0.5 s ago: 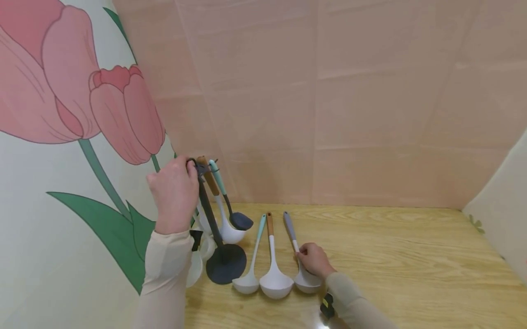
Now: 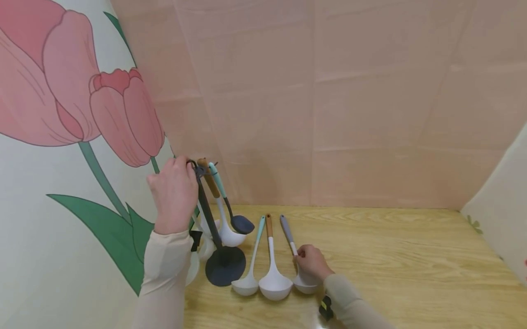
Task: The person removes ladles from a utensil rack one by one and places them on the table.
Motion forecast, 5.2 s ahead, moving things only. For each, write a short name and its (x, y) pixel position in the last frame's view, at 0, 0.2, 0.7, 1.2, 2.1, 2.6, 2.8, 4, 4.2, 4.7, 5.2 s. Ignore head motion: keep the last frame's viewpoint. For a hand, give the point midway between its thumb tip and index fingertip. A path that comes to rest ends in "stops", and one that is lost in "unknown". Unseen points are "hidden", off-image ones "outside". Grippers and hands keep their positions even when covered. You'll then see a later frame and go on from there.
dark ladle with turquoise handle: (228, 206) (228, 206) (228, 206) (228, 206) (231, 210) (231, 209) (232, 211) (231, 213) (231, 215) (232, 219) (232, 221)
white ladle with wooden handle: (221, 209) (221, 209) (221, 209) (221, 209) (225, 213) (225, 213) (225, 213) (226, 215) (227, 217) (229, 223) (231, 228)
right hand: (305, 258) (306, 259) (306, 258) (302, 248) (280, 233) (264, 230) (256, 230) (242, 224) (243, 225) (243, 229) (243, 232)

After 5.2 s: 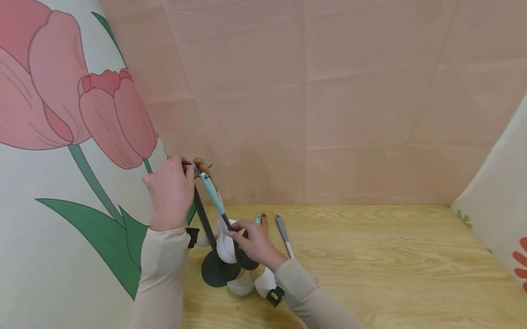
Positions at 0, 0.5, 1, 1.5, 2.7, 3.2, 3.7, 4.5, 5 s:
dark ladle with turquoise handle: (226, 221) (227, 223) (226, 225) (226, 228) (231, 230) (232, 230) (233, 229) (244, 225) (247, 226)
white ladle with wooden handle: (223, 228) (227, 210) stops
right hand: (238, 233) (238, 234) (235, 236) (234, 238) (239, 238) (241, 238) (241, 238) (249, 230) (253, 230)

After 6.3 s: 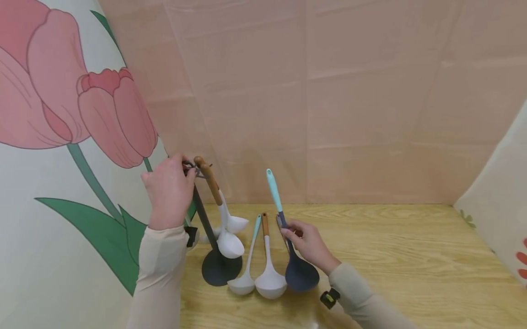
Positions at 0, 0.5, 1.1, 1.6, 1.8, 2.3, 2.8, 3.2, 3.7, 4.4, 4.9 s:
dark ladle with turquoise handle: (287, 232) (307, 233) (321, 240) (325, 250) (323, 253) (317, 257) (318, 257) stops
white ladle with wooden handle: (221, 210) (221, 210) (221, 210) (221, 210) (221, 210) (221, 210) (221, 210) (220, 211) (222, 212) (219, 224) (219, 223)
right hand: (292, 230) (312, 229) (328, 236) (332, 246) (329, 249) (323, 254) (325, 253) (327, 252) (331, 246) (293, 232) (255, 241)

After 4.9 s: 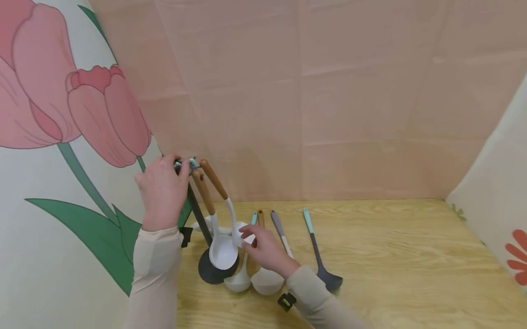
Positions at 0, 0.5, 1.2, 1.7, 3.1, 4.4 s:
white ladle with wooden handle: (214, 221) (214, 221) (215, 228) (216, 230) (221, 231) (233, 230)
right hand: (251, 238) (230, 235) (224, 245) (225, 245) (229, 246) (242, 245)

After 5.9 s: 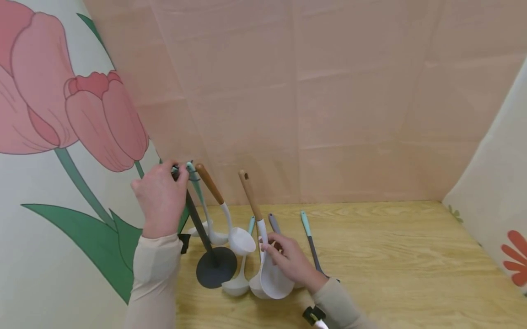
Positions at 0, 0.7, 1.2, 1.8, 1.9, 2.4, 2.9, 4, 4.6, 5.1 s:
white ladle with wooden handle: (263, 231) (290, 230) (306, 229) (325, 228) (330, 229) (339, 232) (341, 237) (336, 250) stops
white ladle with wooden handle: (226, 211) (226, 211) (226, 211) (226, 211) (226, 211) (226, 211) (226, 211) (225, 214) (224, 221) (216, 233)
right hand: (271, 246) (297, 242) (311, 239) (331, 235) (335, 235) (345, 237) (350, 243) (349, 254) (347, 245) (323, 245)

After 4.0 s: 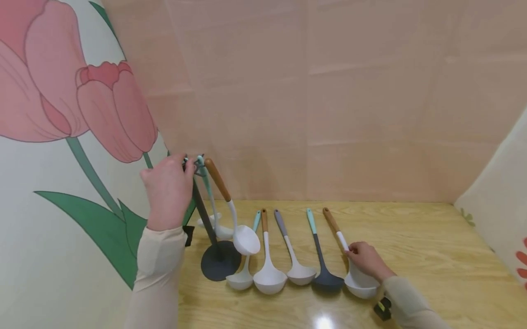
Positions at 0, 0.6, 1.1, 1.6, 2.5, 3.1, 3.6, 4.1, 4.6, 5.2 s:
white ladle with wooden handle: (232, 208) (231, 215) (222, 227) (220, 227) (220, 227) (218, 230) (218, 231) (218, 233) (220, 232) (223, 232)
right hand: (355, 254) (354, 244) (329, 243) (298, 249) (238, 243) (224, 249) (227, 248) (227, 251) (230, 250) (233, 249)

